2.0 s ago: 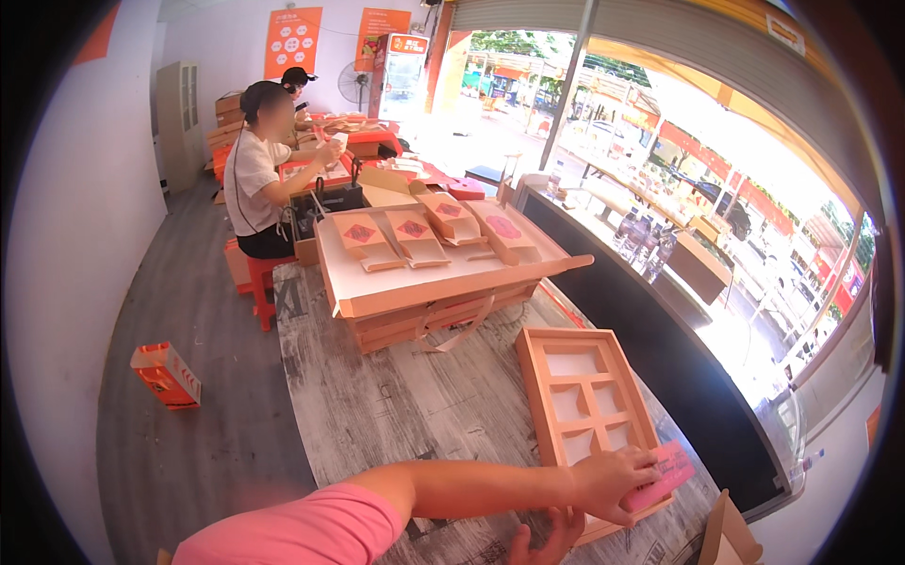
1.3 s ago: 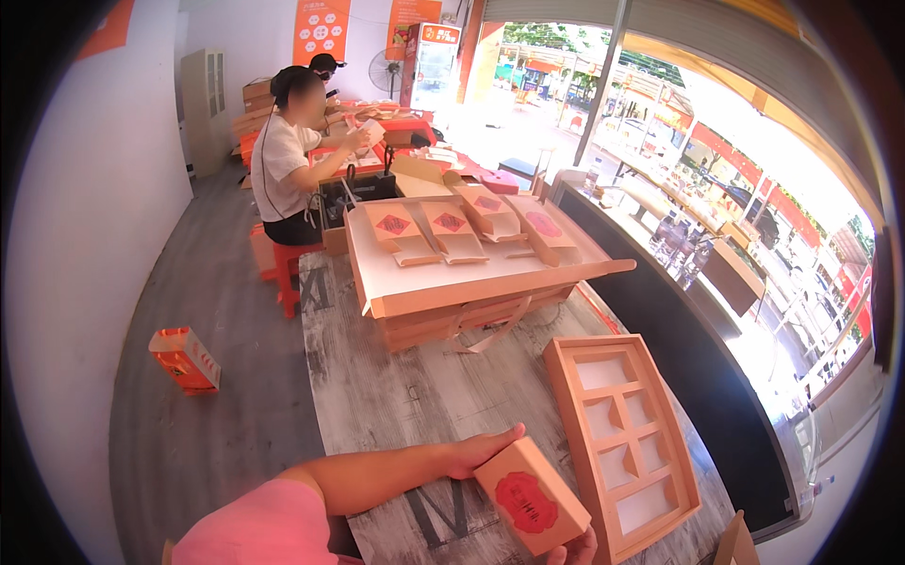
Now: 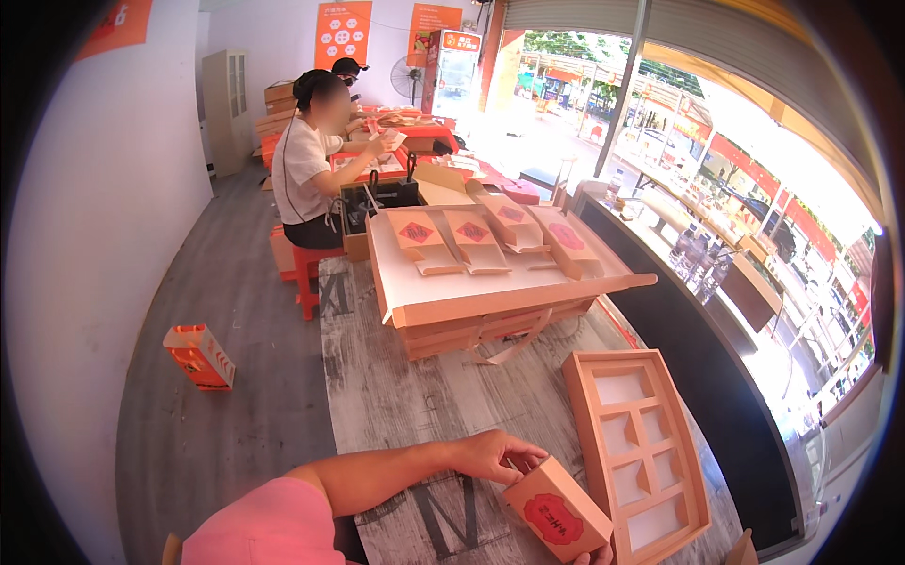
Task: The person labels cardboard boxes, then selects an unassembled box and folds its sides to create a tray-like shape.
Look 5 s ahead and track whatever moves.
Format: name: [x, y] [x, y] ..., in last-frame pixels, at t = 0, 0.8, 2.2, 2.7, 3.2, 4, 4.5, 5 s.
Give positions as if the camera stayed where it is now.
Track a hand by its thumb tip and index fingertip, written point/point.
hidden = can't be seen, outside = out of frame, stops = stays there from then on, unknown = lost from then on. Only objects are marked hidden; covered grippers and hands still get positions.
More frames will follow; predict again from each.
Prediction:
small kraft box with red oval label: [557, 511] [555, 505] [545, 509] [542, 510] [549, 512] [560, 512] [572, 516] [575, 520]
left hand: [519, 476]/[546, 456] [508, 456]/[548, 430] [515, 469]/[541, 424] [511, 470]/[538, 423] [519, 459]/[537, 424] [532, 457]/[539, 436] [519, 491]/[539, 461] [509, 499]/[536, 469]
right hand: [588, 554]/[606, 538] [564, 556]/[590, 539] [553, 561]/[575, 539] [550, 563]/[575, 532] [556, 556]/[587, 546] [563, 563]/[579, 550] outside/[592, 551] [584, 561]/[599, 548]

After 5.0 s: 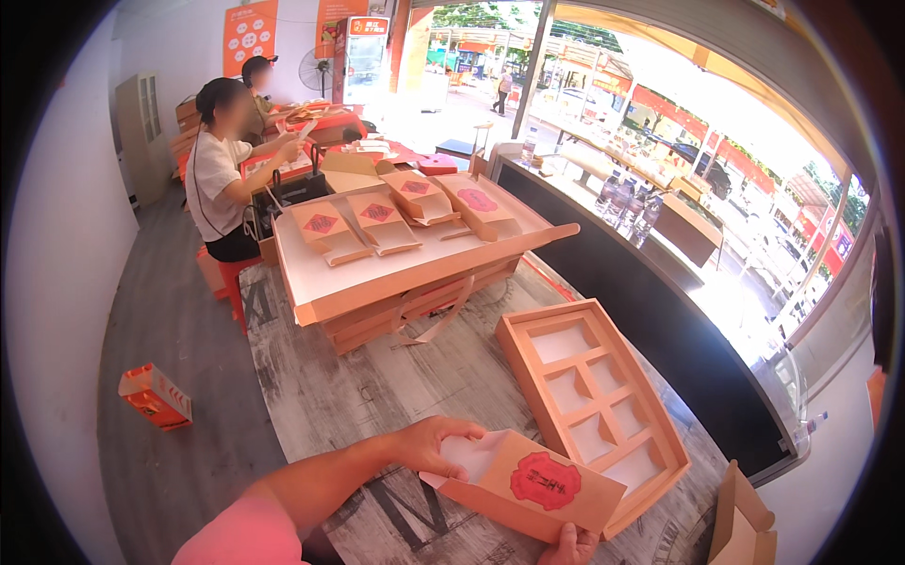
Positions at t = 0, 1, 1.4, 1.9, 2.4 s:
small kraft box with red oval label: [542, 486] [507, 511] [544, 515] [544, 511] [541, 457]
left hand: [466, 478]/[487, 442] [453, 512]/[458, 502] [480, 515]/[476, 507] [496, 533]/[485, 520] [490, 468]/[490, 459]
right hand: [565, 524]/[577, 509] [555, 522]/[584, 502] [535, 531]/[539, 518] [549, 529]/[555, 515] [548, 523]/[553, 502]

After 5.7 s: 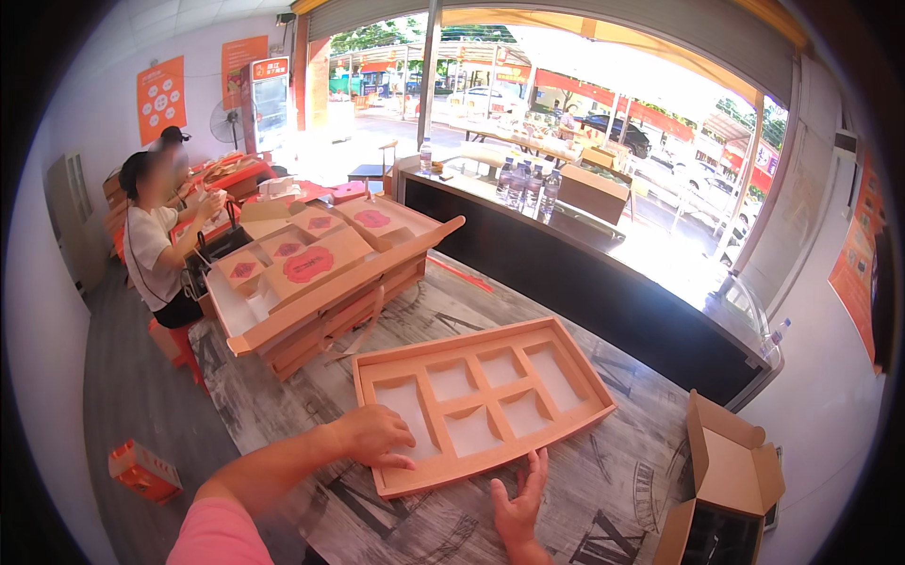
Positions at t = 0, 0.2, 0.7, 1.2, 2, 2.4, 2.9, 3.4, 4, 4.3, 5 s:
cardboard divider insert with six slots: [484, 398] [484, 393] [470, 377] [443, 378] [440, 396] [439, 394] [431, 270] [331, 197] [328, 237] stops
large cardboard tray with white inside: [484, 405] [484, 401] [470, 387] [460, 395] [453, 398] [454, 396] [460, 391] [460, 391] [460, 391] [460, 391] [464, 385]
left hand: [413, 468]/[408, 448] [433, 466]/[414, 455] [467, 482]/[461, 454] [463, 468]/[439, 437] [445, 505]/[435, 461] [461, 490]/[452, 455] [404, 422]/[420, 359] [298, 268]/[307, 233] [303, 303]/[316, 269] [415, 448]/[423, 423] [436, 487]/[445, 481]
right hand: [497, 484]/[534, 450] [482, 488]/[522, 452] [454, 503]/[509, 455] [453, 504]/[501, 457] [452, 502]/[495, 458] [453, 503]/[496, 459] [450, 506]/[496, 459] [453, 504]/[497, 459] [450, 506]/[494, 460] [454, 505]/[500, 459] [507, 480]/[535, 453]

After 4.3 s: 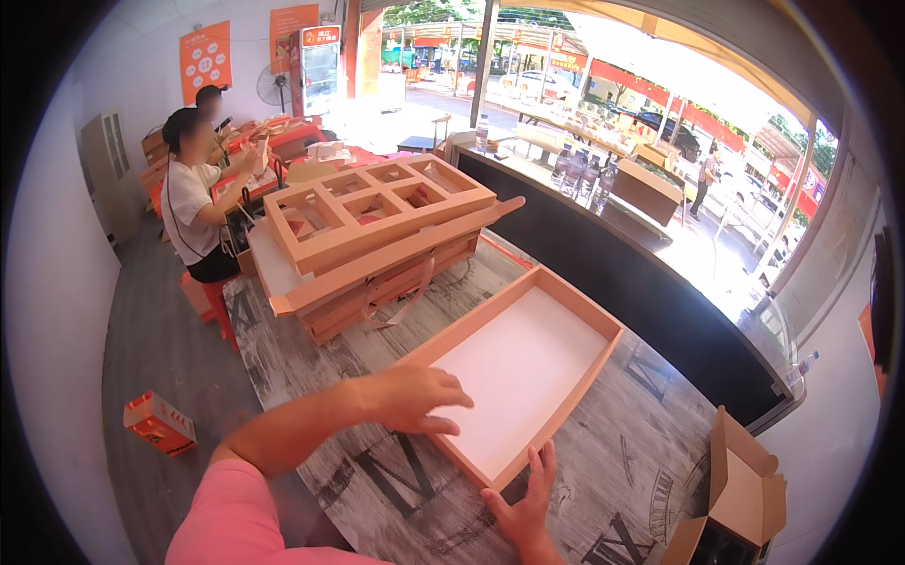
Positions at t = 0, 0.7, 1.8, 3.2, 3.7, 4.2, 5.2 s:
large cardboard tray with white inside: [509, 373] [509, 370] [587, 343] [581, 401] [585, 409] [585, 393] [577, 399]
left hand: [455, 430]/[466, 405] [465, 471]/[475, 465] [498, 477]/[480, 462] [473, 451]/[455, 437] [465, 431]/[473, 406] [493, 432]/[474, 371] [480, 419]/[481, 368]
right hand: [482, 491]/[535, 450] [538, 471]/[567, 448] [521, 491]/[568, 457] [591, 468]/[581, 450] [600, 467]/[589, 449] [560, 474]/[581, 455] [544, 470]/[569, 452]

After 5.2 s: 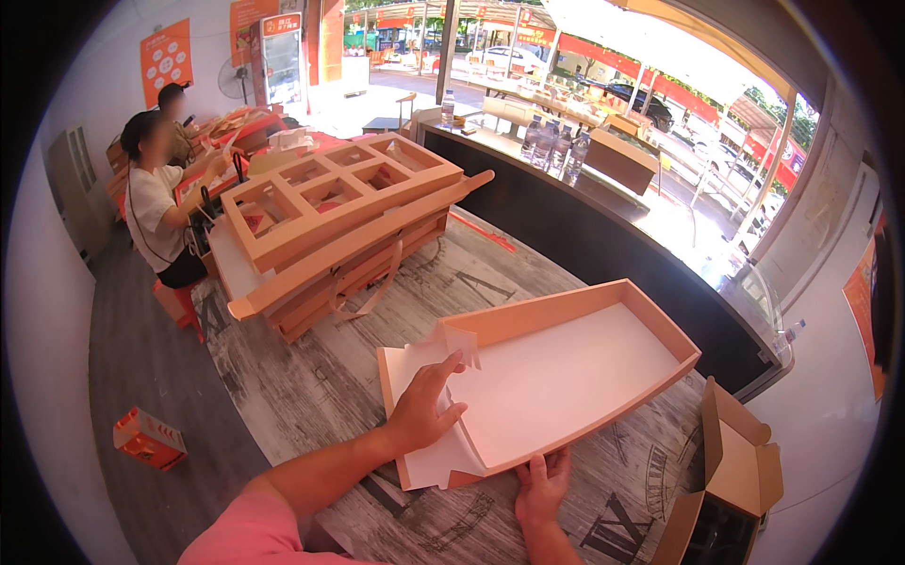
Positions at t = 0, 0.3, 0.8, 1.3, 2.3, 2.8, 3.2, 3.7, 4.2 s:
large cardboard tray with white inside: [563, 381] [550, 378] [524, 391] [524, 374] [481, 325] [489, 364] stops
left hand: [462, 408]/[458, 354] [467, 420]/[476, 397] [462, 407]/[460, 404] [542, 449]/[546, 440] [461, 406]/[469, 378] [476, 441]/[468, 429] [446, 447]/[407, 438] [450, 458]/[410, 440] [445, 455]/[405, 436]
right hand: [534, 455]/[558, 434] [529, 453]/[543, 434] [476, 480]/[482, 478] [464, 536]/[442, 515] [461, 505]/[449, 480] [484, 474]/[505, 455] [455, 492]/[482, 466] [454, 493]/[482, 467] [452, 493]/[466, 475]

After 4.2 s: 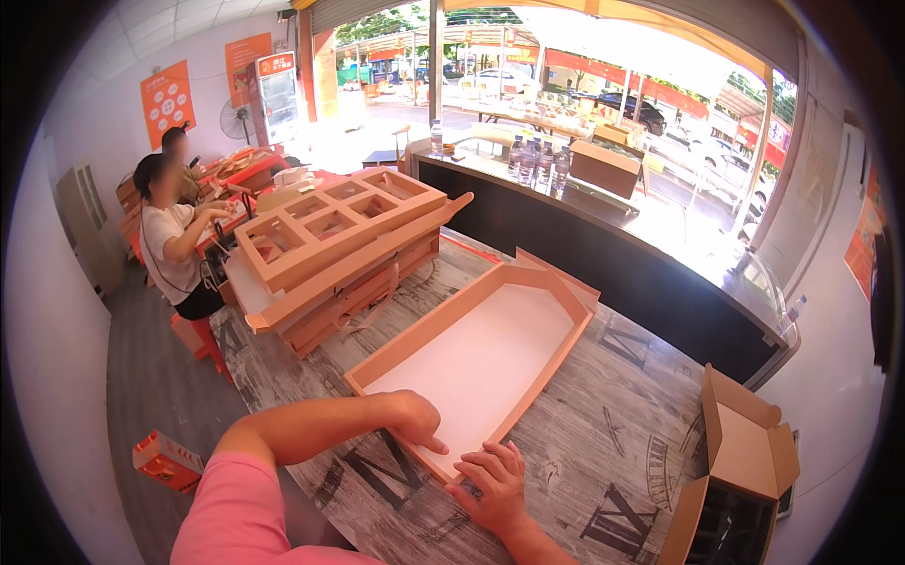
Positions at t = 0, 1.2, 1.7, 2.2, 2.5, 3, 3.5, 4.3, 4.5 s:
large cardboard tray with white inside: [475, 364] [469, 371] [468, 375] [467, 372] [472, 370] [466, 370] [475, 362] [470, 369] [493, 368]
left hand: [445, 453]/[407, 439] [385, 462]/[378, 452] [376, 445]/[373, 412] [384, 400]/[377, 392] [373, 382]/[373, 379] [377, 387]/[368, 366] [358, 393]/[361, 359] [373, 387]/[361, 362] [381, 379]/[380, 358]
right hand: [448, 486]/[460, 468] [465, 476]/[488, 446] [474, 475]/[471, 459] [474, 475]/[463, 459] [474, 475]/[469, 458] [497, 458]/[503, 449] [486, 470]/[506, 444] [515, 467]/[537, 453] [562, 471]/[579, 454]

